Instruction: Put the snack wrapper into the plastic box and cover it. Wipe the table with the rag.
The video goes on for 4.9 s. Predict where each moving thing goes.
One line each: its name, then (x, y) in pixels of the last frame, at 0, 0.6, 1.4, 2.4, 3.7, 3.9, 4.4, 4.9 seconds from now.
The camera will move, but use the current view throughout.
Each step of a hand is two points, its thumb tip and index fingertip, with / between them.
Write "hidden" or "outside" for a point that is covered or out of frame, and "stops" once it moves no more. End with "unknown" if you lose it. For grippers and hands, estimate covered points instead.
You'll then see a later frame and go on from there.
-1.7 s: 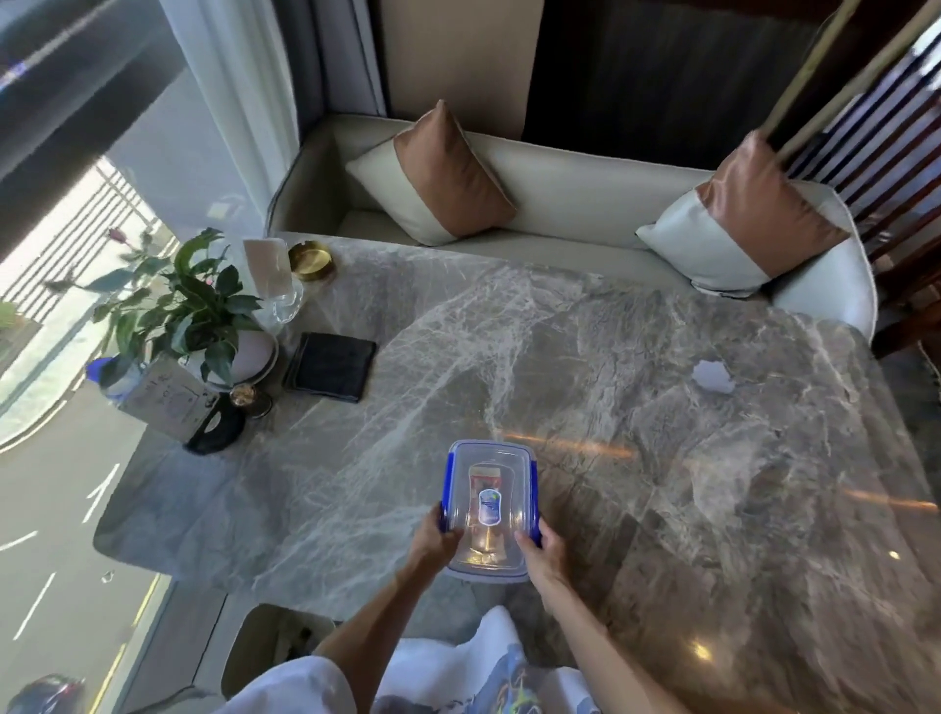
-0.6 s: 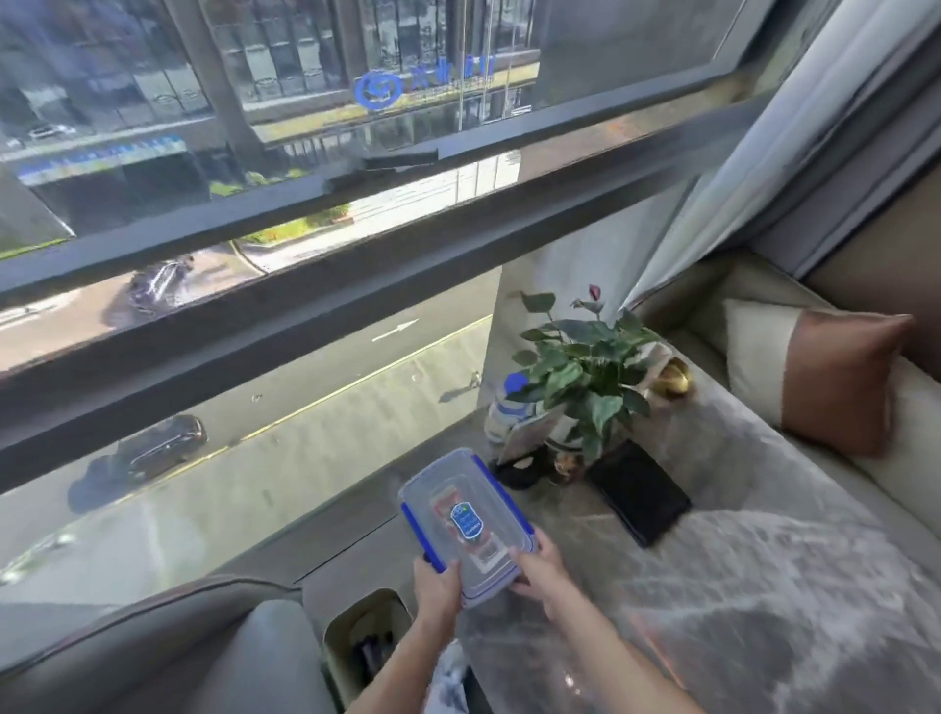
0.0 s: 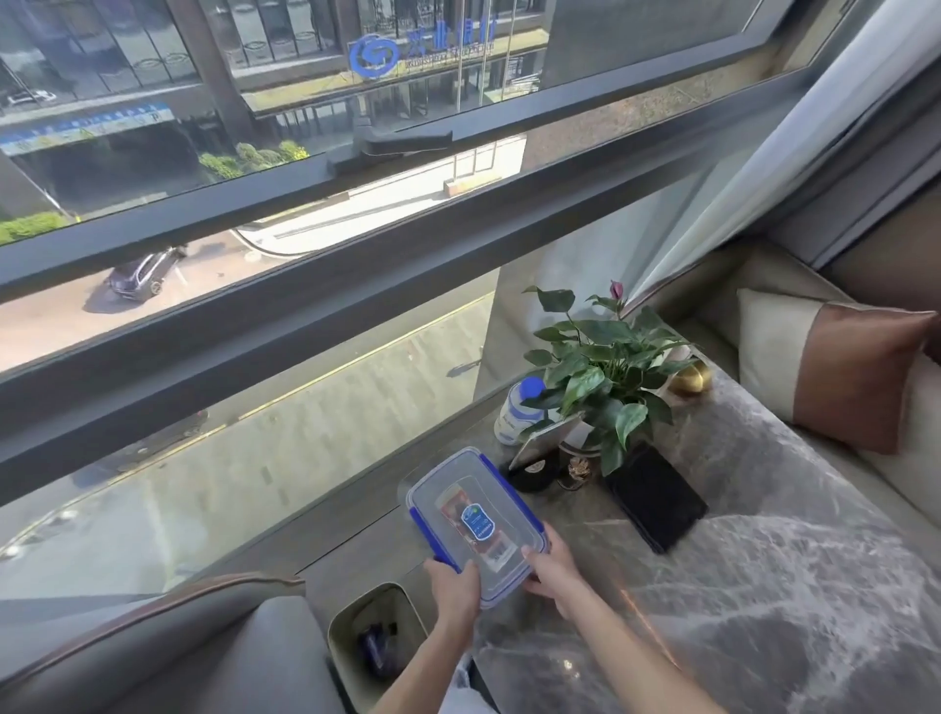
dark folded rag: (654, 498) (654, 498) (654, 498) (654, 498) (719, 523) (771, 581) outside outside
left hand: (480, 559)/(453, 557) (473, 545)/(474, 483) (475, 547)/(476, 484) (678, 483)/(663, 486) (706, 581)/(724, 569) (733, 662)/(770, 647) outside outside
right hand: (523, 551)/(533, 524) (480, 577)/(501, 515) (482, 577)/(502, 514) (729, 527)/(721, 527) (785, 525)/(725, 516) (836, 605)/(803, 621) outside outside

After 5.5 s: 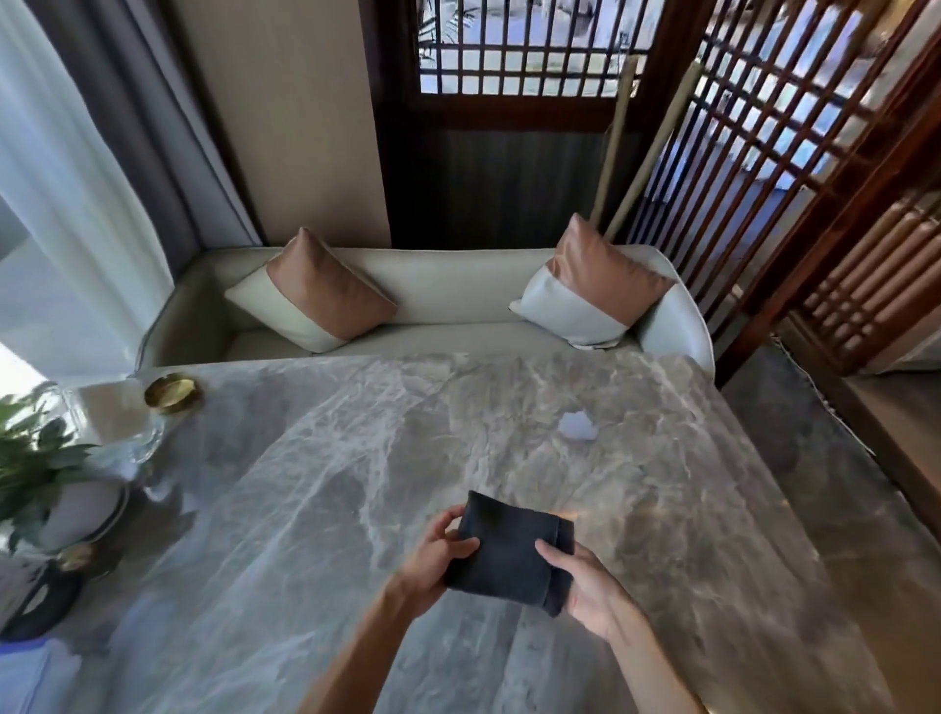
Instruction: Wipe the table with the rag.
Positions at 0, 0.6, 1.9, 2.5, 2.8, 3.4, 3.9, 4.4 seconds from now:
dark folded rag: (510, 552) (650, 474) (600, 395) (568, 429) (567, 433) (558, 433) (556, 413) (571, 408)
left hand: (480, 548)/(479, 513) (605, 456)/(604, 440) (527, 470)/(494, 451) (527, 469)/(493, 451) (526, 468)/(493, 450) (518, 469)/(493, 450) stops
right hand: (534, 546)/(522, 540) (672, 464)/(650, 471) (586, 403)/(582, 393) (554, 429)/(555, 410) (540, 430)/(556, 406) (531, 432)/(544, 407) (531, 415)/(541, 391) (547, 407)/(556, 387)

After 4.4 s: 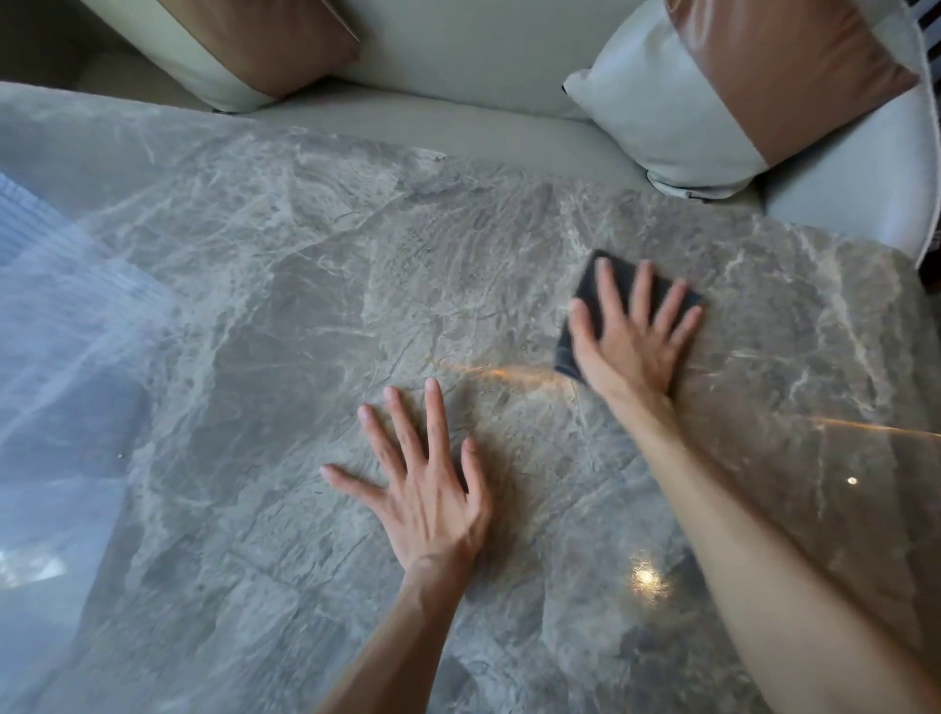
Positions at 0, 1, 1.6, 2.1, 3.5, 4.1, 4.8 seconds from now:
dark folded rag: (626, 324) (627, 339) (668, 319) (506, 536) hidden outside outside
left hand: (465, 442)/(425, 388) (467, 446)/(439, 391) (463, 444)/(436, 389) (425, 455)/(358, 387) unknown
right hand: (575, 310)/(608, 267) (568, 326)/(604, 284) (614, 307)/(645, 262) (451, 550)/(431, 502) unknown

